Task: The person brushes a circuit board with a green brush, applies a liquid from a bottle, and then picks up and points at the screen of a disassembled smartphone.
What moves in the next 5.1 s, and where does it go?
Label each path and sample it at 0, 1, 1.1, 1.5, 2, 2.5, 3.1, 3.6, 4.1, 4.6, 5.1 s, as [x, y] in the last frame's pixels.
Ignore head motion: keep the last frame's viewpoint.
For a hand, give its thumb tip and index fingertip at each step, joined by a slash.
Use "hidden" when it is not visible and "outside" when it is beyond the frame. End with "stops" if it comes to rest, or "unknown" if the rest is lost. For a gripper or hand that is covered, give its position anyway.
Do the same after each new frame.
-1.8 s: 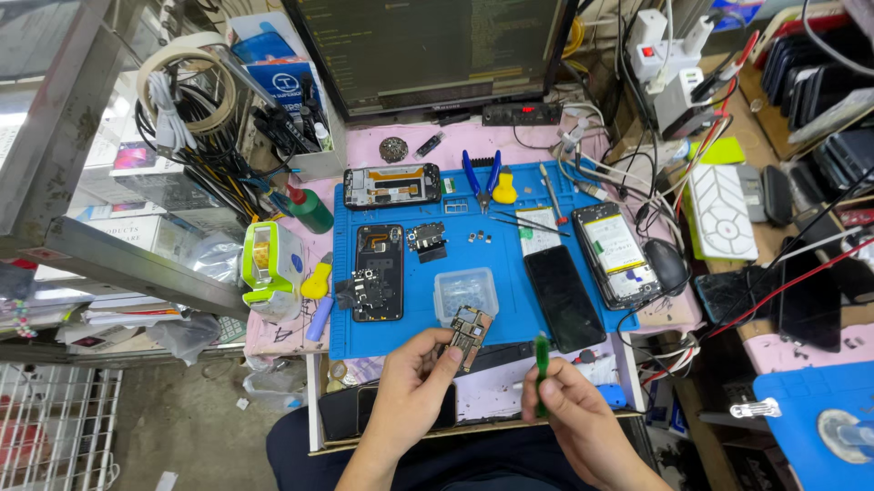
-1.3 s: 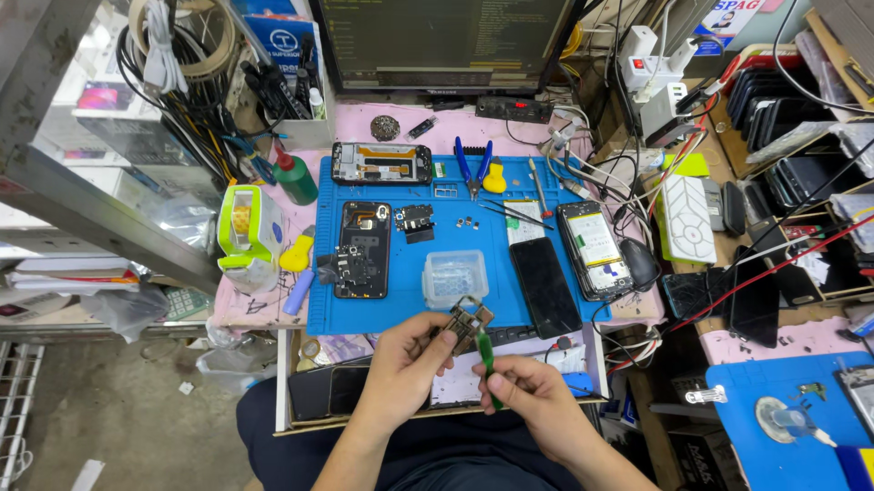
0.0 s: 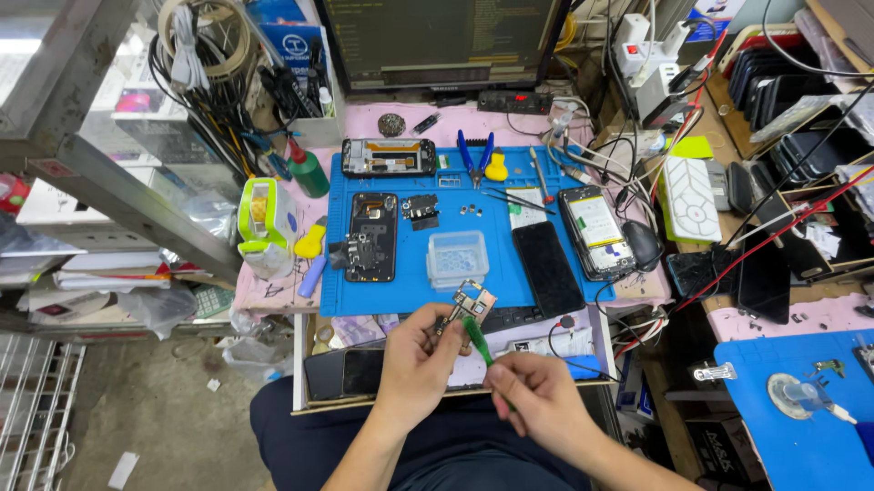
phone circuit board: [466, 310] [455, 292] [461, 292] [456, 297] [467, 299] [472, 303] [480, 323] [521, 277] [516, 270] [504, 273] [500, 289]
green brush: [488, 357] [484, 358] [487, 350] [506, 329] [501, 333] [501, 333] [555, 302] [591, 298] [586, 309] [576, 302] [575, 307]
green bottle with red nozzle: [307, 172] [307, 172] [307, 172] [307, 172] [307, 172] [307, 172] [307, 172] [307, 172] [315, 155] [375, 215] [414, 269]
left hand: [462, 324]/[469, 320] [462, 310]/[461, 310] [469, 312]/[465, 312] [463, 305]/[465, 297] [476, 315]/[473, 314] [480, 318]/[473, 325] [475, 333]/[479, 334] [364, 218]/[329, 181] [323, 162]/[295, 139] [390, 238]/[384, 182] [423, 256]/[438, 234]
right hand: [494, 369]/[488, 389] [486, 362]/[476, 382] [490, 356]/[479, 371] [512, 336]/[500, 356] [506, 337]/[497, 361] [506, 336]/[499, 361] [534, 309]/[524, 315] [553, 287]/[545, 299] [549, 287]/[538, 294] [543, 283]/[531, 295] [540, 293]/[531, 306]

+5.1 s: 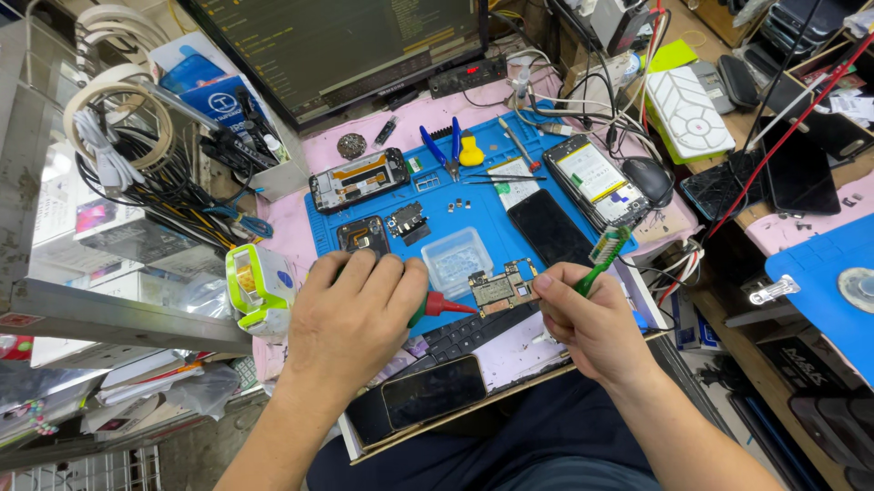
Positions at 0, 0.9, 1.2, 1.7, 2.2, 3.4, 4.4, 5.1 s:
phone circuit board: [504, 288] [501, 291] [501, 292] [500, 301] [495, 300] [518, 293] [478, 308] [450, 297]
green brush: [587, 281] [584, 284] [585, 287] [586, 295] [576, 302] [600, 290] [538, 273] [493, 312]
green bottle with red nozzle: [403, 307] [410, 303] [412, 301] [432, 295] [437, 299] [238, 211] [274, 219] [274, 219]
left hand: [406, 292]/[411, 267] [420, 282]/[419, 271] [416, 282]/[418, 270] [439, 280]/[435, 274] [448, 286]/[444, 279] [271, 200]/[243, 187] [465, 302]/[477, 271] [446, 305]/[447, 262]
right hand: [546, 279]/[541, 295] [542, 282]/[539, 300] [541, 286]/[538, 301] [540, 292]/[534, 306] [532, 296]/[529, 313] [554, 286]/[551, 300] [504, 285]/[504, 303] [502, 305]/[500, 301]

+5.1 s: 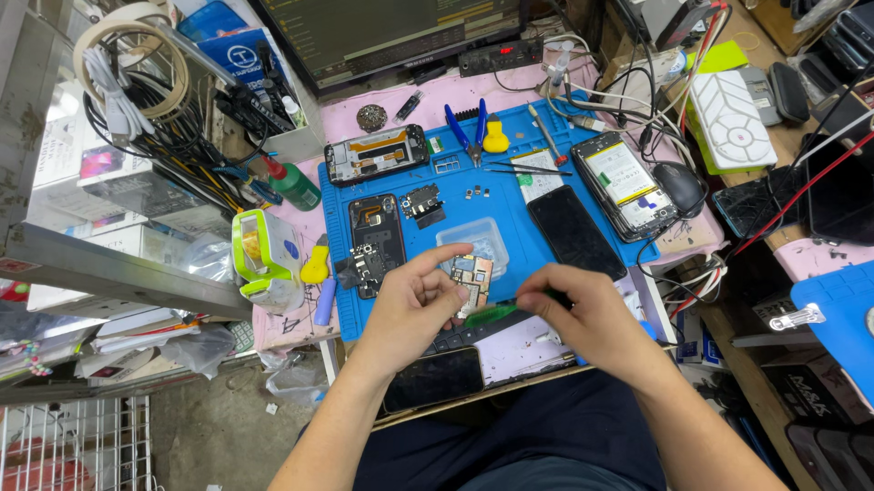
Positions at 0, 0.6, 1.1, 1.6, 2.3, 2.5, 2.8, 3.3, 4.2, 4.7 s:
phone circuit board: [470, 285] [473, 313] [474, 315] [475, 310] [483, 312] [488, 315] [482, 322] [477, 316] [459, 274] [461, 283]
green brush: [513, 306] [500, 339] [510, 336] [525, 322] [527, 299] [515, 320] [530, 302] [510, 337] [502, 320] [497, 317]
left hand: [466, 294]/[471, 249] [465, 313]/[479, 276] [465, 316]/[479, 274] [469, 313]/[482, 273] [475, 324]/[491, 284] [475, 323]/[493, 285] [472, 333]/[491, 293] [470, 319]/[487, 279] [461, 290]/[436, 247] [469, 298]/[450, 257]
right hand: [524, 300]/[522, 295] [515, 328]/[525, 317] [532, 315]/[529, 317] [539, 303]/[542, 302] [541, 278]/[544, 275] [545, 300]/[536, 299] [542, 284]/[554, 278] [542, 314]/[538, 315] [522, 322]/[515, 311] [509, 331]/[498, 351]

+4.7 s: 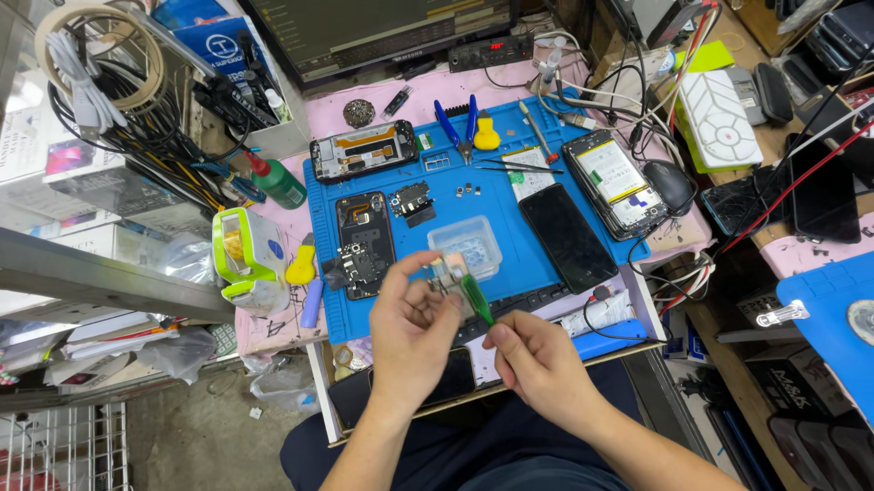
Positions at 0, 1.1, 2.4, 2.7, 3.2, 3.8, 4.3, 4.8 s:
phone circuit board: [449, 281] [465, 283] [452, 290] [450, 287] [464, 292] [460, 291] [463, 281] [438, 279]
green brush: [486, 315] [495, 312] [489, 326] [489, 326] [497, 316] [576, 316] [580, 409] [622, 347]
left hand: [458, 296]/[438, 254] [468, 295]/[449, 254] [460, 309]/[438, 267] [461, 307]/[439, 266] [473, 306]/[449, 264] [464, 307]/[445, 266] [465, 299]/[443, 255] [444, 293]/[411, 248]
right hand: [499, 329]/[488, 349] [505, 319]/[496, 345] [502, 342]/[497, 373] [501, 343]/[498, 376] [510, 326]/[503, 358] [582, 327]/[560, 340] [579, 422]/[567, 422] [625, 363]/[614, 360]

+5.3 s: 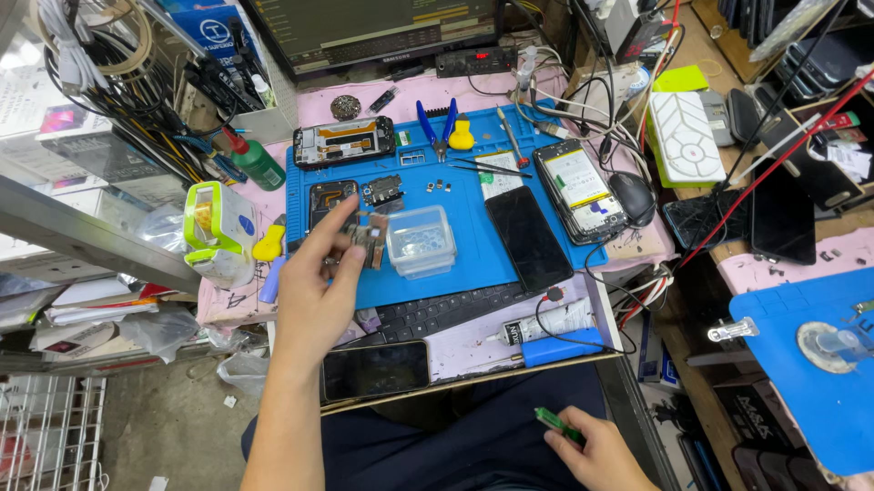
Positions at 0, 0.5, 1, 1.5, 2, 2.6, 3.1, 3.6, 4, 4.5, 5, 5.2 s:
phone circuit board: [366, 239] [365, 241] [345, 222] [356, 222] [363, 223] [366, 219] [352, 243] [351, 230] [347, 236] [355, 233] [379, 215] [388, 209]
green brush: [564, 428] [590, 431] [615, 420] [660, 445] [615, 421] [574, 392] [598, 394] outside outside [691, 369] [550, 183] [537, 138]
left hand: [359, 254]/[347, 204] [355, 245]/[353, 227] [340, 228]/[335, 220] [351, 230]/[344, 220] [357, 228]/[348, 217] [358, 228]/[349, 216] [348, 247]/[340, 234] [346, 235]/[338, 221] [343, 242]/[333, 228] [350, 242]/[342, 225] [375, 224]/[364, 201] [385, 220]/[374, 201]
right hand: [549, 437]/[557, 434] [580, 437]/[600, 411] [608, 427]/[614, 420] [643, 445]/[639, 437] [608, 430]/[616, 422] [562, 393]/[576, 380] [588, 399]/[596, 392] outside outside [728, 357]/[712, 325] [578, 195]/[565, 173] [546, 150]/[539, 137]

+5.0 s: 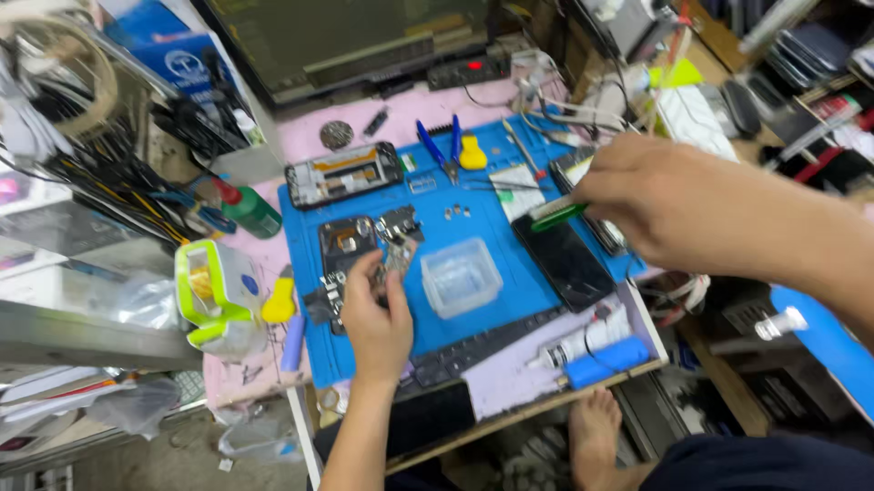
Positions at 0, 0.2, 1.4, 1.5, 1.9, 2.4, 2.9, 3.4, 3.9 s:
phone circuit board: [395, 262] [400, 253] [400, 283] [440, 307] [472, 287] [476, 254] [482, 262] [481, 296] [479, 310]
green brush: [574, 211] [549, 168] [518, 284] [527, 293] [529, 293] [535, 258] [544, 273] [545, 299] [543, 308]
green bottle with red nozzle: [251, 211] [251, 211] [251, 211] [251, 211] [251, 211] [242, 227] [317, 265] [383, 317] [414, 304]
left hand: [392, 272]/[377, 251] [399, 265]/[384, 247] [388, 301]/[365, 260] [428, 324]/[406, 268] [457, 304]/[439, 251] [265, 222]/[209, 207] [342, 260]/[308, 219] [375, 311]/[383, 265] [415, 276]/[416, 255]
right hand: [604, 219]/[587, 200] [560, 179]/[550, 166] [520, 328]/[478, 273] [511, 331]/[458, 256] [507, 303]/[481, 255] [506, 275]/[490, 227] [511, 281]/[496, 235] [514, 313]/[488, 265] [517, 326]/[482, 278]

